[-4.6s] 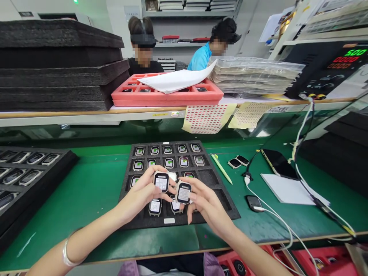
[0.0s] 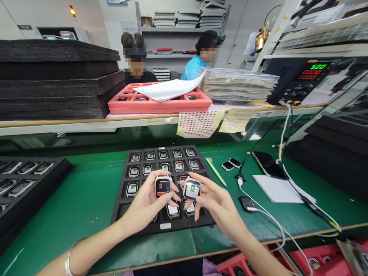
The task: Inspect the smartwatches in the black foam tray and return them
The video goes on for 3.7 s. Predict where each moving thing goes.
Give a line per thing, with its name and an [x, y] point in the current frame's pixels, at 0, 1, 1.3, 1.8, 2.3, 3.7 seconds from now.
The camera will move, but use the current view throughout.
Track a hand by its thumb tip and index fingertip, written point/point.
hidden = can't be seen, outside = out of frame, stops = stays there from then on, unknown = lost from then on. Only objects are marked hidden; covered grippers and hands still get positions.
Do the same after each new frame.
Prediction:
silver smartwatch: [163, 186] [164, 191] [149, 201] [126, 213] hidden [125, 212]
silver smartwatch: [193, 189] [195, 195] [211, 195] [217, 201] hidden hidden
silver smartwatch: [151, 211] [151, 211] [151, 211] [151, 211] [153, 214] [167, 182]
silver smartwatch: [190, 208] [190, 208] [190, 208] [190, 208] [189, 209] [194, 182]
left hand: [173, 194]/[170, 175] [177, 200]/[173, 171] [156, 209]/[154, 179] [132, 218]/[136, 200] [149, 219]/[155, 206] [169, 194]/[173, 170]
right hand: [196, 194]/[190, 172] [192, 207]/[189, 176] [209, 204]/[204, 186] [215, 202]/[203, 191] [193, 218]/[191, 203] [193, 177]/[190, 173]

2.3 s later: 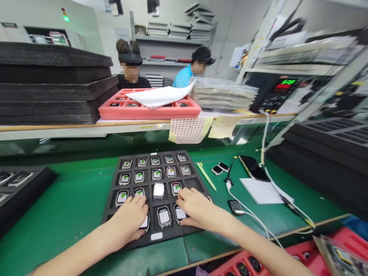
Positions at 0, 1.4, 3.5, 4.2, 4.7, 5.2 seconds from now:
silver smartwatch: [144, 222] [157, 189] hidden hidden [150, 197] [155, 202]
silver smartwatch: [181, 214] [185, 187] hidden [180, 195] [181, 195] [183, 197]
left hand: [140, 227]/[146, 213] [160, 200]/[164, 176] unknown
right hand: [184, 223]/[182, 208] [183, 182]/[181, 178] unknown

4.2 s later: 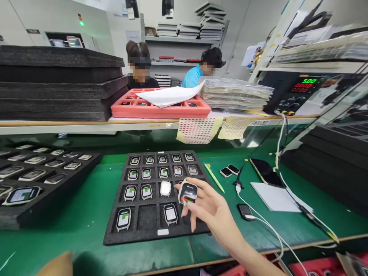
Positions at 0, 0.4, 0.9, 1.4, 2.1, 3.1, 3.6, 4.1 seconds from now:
silver smartwatch: hidden [159, 191] [165, 197] [163, 191] [160, 190] [157, 200] [146, 214] [146, 218]
silver smartwatch: [188, 193] [188, 194] [191, 196] [189, 201] [186, 204] [190, 210] [190, 212] [190, 214]
silver smartwatch: [170, 213] [170, 213] [170, 213] [170, 213] [170, 213] [170, 213] [168, 212] [188, 199]
right hand: [188, 199]/[186, 178] [190, 201]/[187, 178] [191, 197]/[187, 183] [192, 206]/[187, 183] [189, 214]/[183, 187] [187, 218]/[179, 204] [173, 220]/[166, 205] [194, 208]/[182, 186]

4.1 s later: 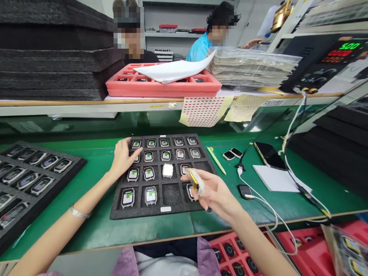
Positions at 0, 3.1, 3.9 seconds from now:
silver smartwatch: [197, 182] hidden [228, 191]
left hand: [140, 150]/[132, 140] [132, 149]/[129, 148] [130, 147]/[127, 145]
right hand: [201, 191]/[188, 169] [263, 206]/[257, 171] [209, 194]/[205, 172]

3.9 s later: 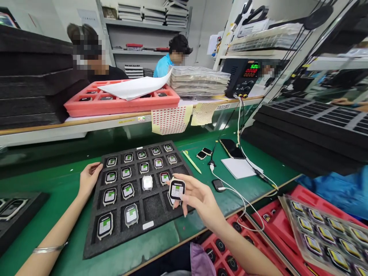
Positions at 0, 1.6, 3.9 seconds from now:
silver smartwatch: [177, 189] [153, 200] hidden
left hand: [103, 165]/[101, 164] [98, 209]/[94, 203] [228, 175]/[231, 170]
right hand: [179, 195]/[175, 175] [157, 209]/[149, 190] outside

